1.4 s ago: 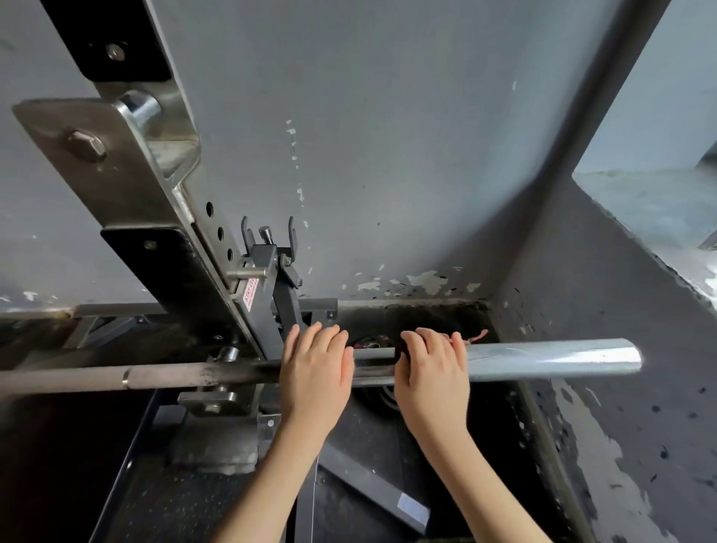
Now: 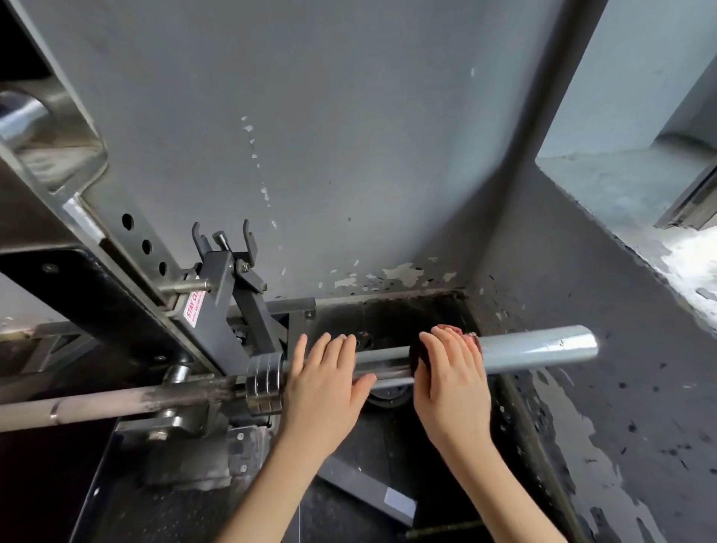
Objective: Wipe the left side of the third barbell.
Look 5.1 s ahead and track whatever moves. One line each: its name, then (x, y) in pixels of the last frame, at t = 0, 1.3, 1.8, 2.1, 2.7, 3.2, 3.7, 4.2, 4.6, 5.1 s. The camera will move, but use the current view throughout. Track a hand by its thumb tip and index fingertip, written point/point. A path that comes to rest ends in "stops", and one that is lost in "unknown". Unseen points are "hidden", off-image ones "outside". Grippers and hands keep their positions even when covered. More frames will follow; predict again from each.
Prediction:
dark red cloth: (441, 346) (467, 347) (518, 344) (522, 345) (560, 339) (502, 360) (530, 346) (522, 344) (497, 346) (500, 362)
left hand: (364, 370)/(343, 347) (412, 374)/(400, 327) (401, 389)/(394, 348) (399, 393)/(393, 352) (397, 390)/(393, 349) stops
right hand: (428, 360)/(427, 340) (445, 369)/(442, 343) (505, 357)/(501, 336) (495, 358)/(498, 335) (534, 347)/(536, 332) (514, 327)/(508, 322) (525, 324)/(522, 328) (516, 339)/(512, 331) (490, 346)/(488, 332) (501, 346)/(494, 324)

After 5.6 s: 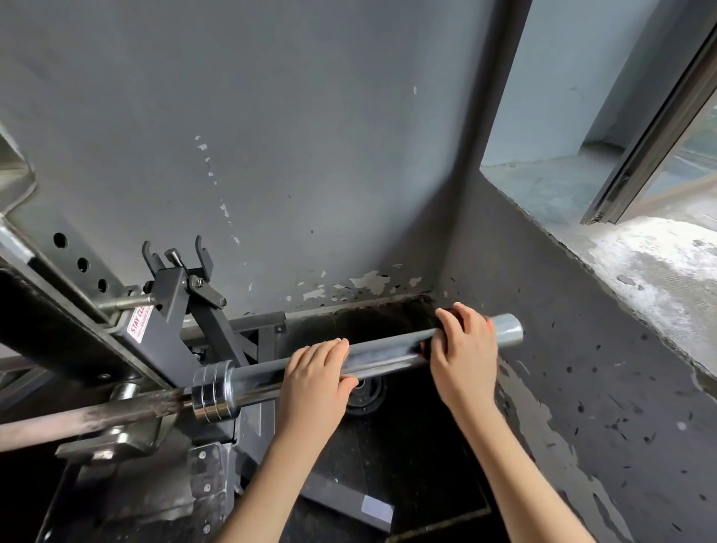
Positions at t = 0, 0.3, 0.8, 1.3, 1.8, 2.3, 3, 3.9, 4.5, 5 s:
dark red cloth: (448, 339) (440, 342) (396, 341) (358, 361) (358, 358) (297, 369) (266, 373) (261, 382) (287, 368) (306, 373)
left hand: (350, 387)/(342, 347) (350, 390)/(342, 348) (310, 393)/(300, 350) (301, 402)/(300, 354) (258, 401)/(247, 353) (241, 403)/(225, 337) (236, 404)/(227, 337) (233, 394)/(228, 332) (236, 380)/(235, 369) (263, 396)/(254, 365)
right hand: (441, 330)/(440, 319) (437, 334)/(436, 314) (379, 351)/(382, 333) (356, 367)/(354, 342) (357, 357)/(357, 336) (295, 379)/(290, 354) (260, 382)/(263, 359) (266, 388)/(262, 361) (292, 373)/(284, 358) (312, 372)/(311, 356)

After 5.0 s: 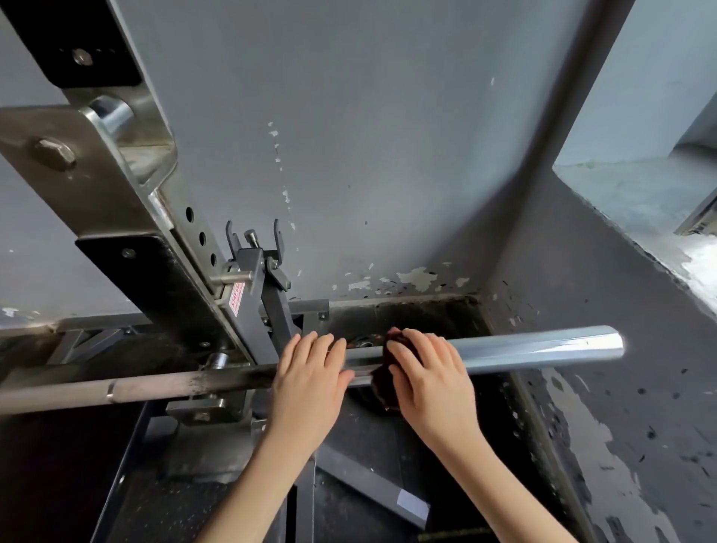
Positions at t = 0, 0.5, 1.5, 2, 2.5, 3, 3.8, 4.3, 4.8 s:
dark red cloth: (392, 363) (465, 343) (507, 347) (540, 342) (537, 346) (580, 337) (539, 342) (501, 354) (490, 340)
left hand: (345, 379)/(336, 349) (375, 376)/(368, 345) (437, 360)/(439, 316) (439, 366)/(437, 336) (451, 362)/(443, 323) (442, 375)/(445, 341) (448, 370)/(447, 339) (440, 360)/(441, 323) (404, 375)/(401, 350)
right hand: (399, 362)/(396, 346) (461, 350)/(457, 340) (510, 363)/(504, 340) (540, 354)/(532, 335) (541, 353)/(532, 332) (589, 337)/(573, 326) (528, 337)/(522, 327) (504, 348)/(492, 333) (485, 342)/(483, 322)

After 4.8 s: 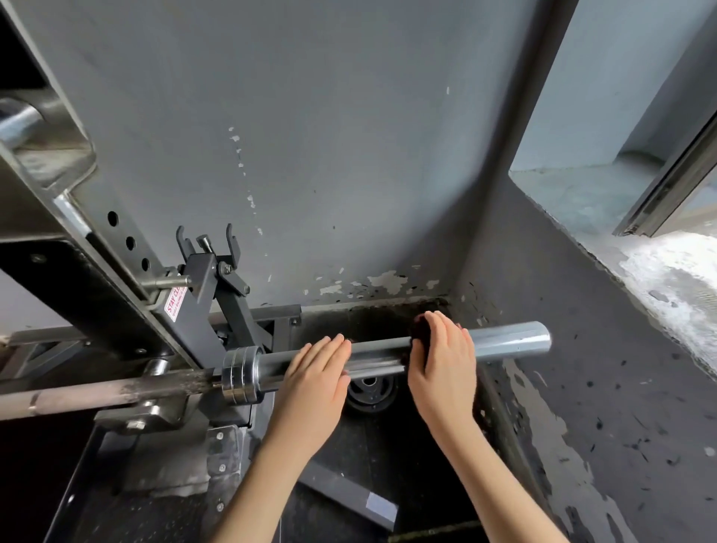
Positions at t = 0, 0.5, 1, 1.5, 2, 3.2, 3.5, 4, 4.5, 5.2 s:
dark red cloth: (426, 338) (377, 349) (382, 348) (373, 346) (303, 362) (278, 370) (275, 367) (330, 359) (370, 352) (399, 353)
left hand: (343, 375)/(345, 351) (328, 382)/(336, 348) (303, 375)/(314, 349) (267, 372)/(260, 329) (260, 384)/(253, 323) (243, 355)/(249, 324) (244, 356)/(247, 327) (254, 360)/(250, 346) (287, 367)/(270, 360) (322, 378)/(321, 345)
right hand: (420, 340)/(421, 321) (373, 357)/(373, 337) (387, 362)/(381, 336) (368, 367)/(368, 342) (301, 377)/(306, 337) (290, 379)/(282, 351) (275, 374)/(274, 357) (339, 370)/(331, 351) (370, 354)/(366, 335) (416, 357)/(404, 340)

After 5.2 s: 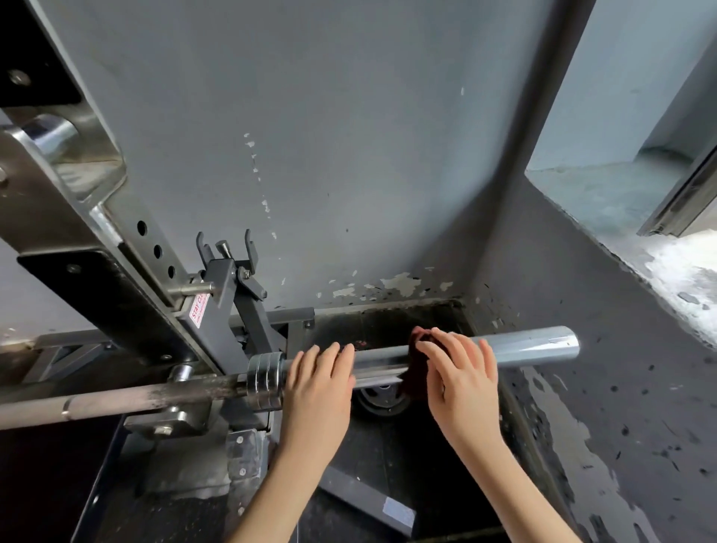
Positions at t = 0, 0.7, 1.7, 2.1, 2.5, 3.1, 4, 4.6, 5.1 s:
dark red cloth: (422, 359) (446, 358) (517, 340) (517, 337) (497, 342) (485, 340) (376, 361) (367, 356) (309, 369)
left hand: (344, 384)/(342, 350) (357, 379)/(354, 350) (395, 382)/(398, 348) (396, 381)/(399, 348) (396, 383)/(399, 349) (398, 385)/(401, 350) (331, 392)/(338, 352) (296, 382)/(285, 334) (281, 394)/(275, 328)
right hand: (440, 364)/(426, 346) (451, 365)/(442, 351) (519, 350)/(510, 335) (521, 344)/(509, 329) (496, 346)/(491, 330) (485, 347)/(479, 325) (382, 369)/(378, 340) (370, 356)/(366, 339) (316, 381)/(310, 353)

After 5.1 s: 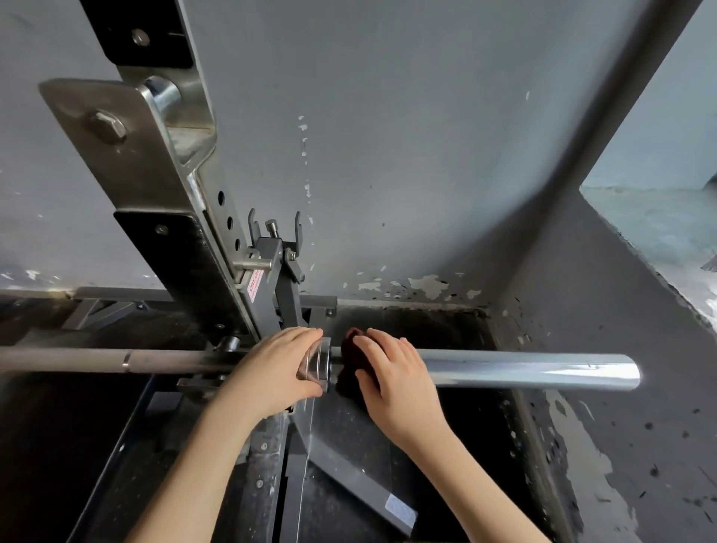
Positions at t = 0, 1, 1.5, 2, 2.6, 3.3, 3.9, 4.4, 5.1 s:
dark red cloth: (357, 358) (360, 362) (367, 361) (438, 361) (464, 359) (529, 354) (594, 356) (577, 354) (588, 354)
left hand: (327, 379)/(326, 313) (328, 347)/(326, 320) (328, 355)/(322, 341) (376, 379)/(373, 347) (399, 383)/(404, 343) (435, 382)/(439, 351) (440, 381)/(438, 354) (457, 364)/(451, 338) (435, 402)/(435, 354)
right hand: (364, 372)/(359, 343) (366, 364)/(363, 338) (371, 373)/(366, 351) (448, 372)/(446, 351) (460, 379)/(462, 355) (521, 363)/(525, 352) (602, 375)/(599, 351) (578, 367)/(573, 349) (586, 363)/(582, 346)

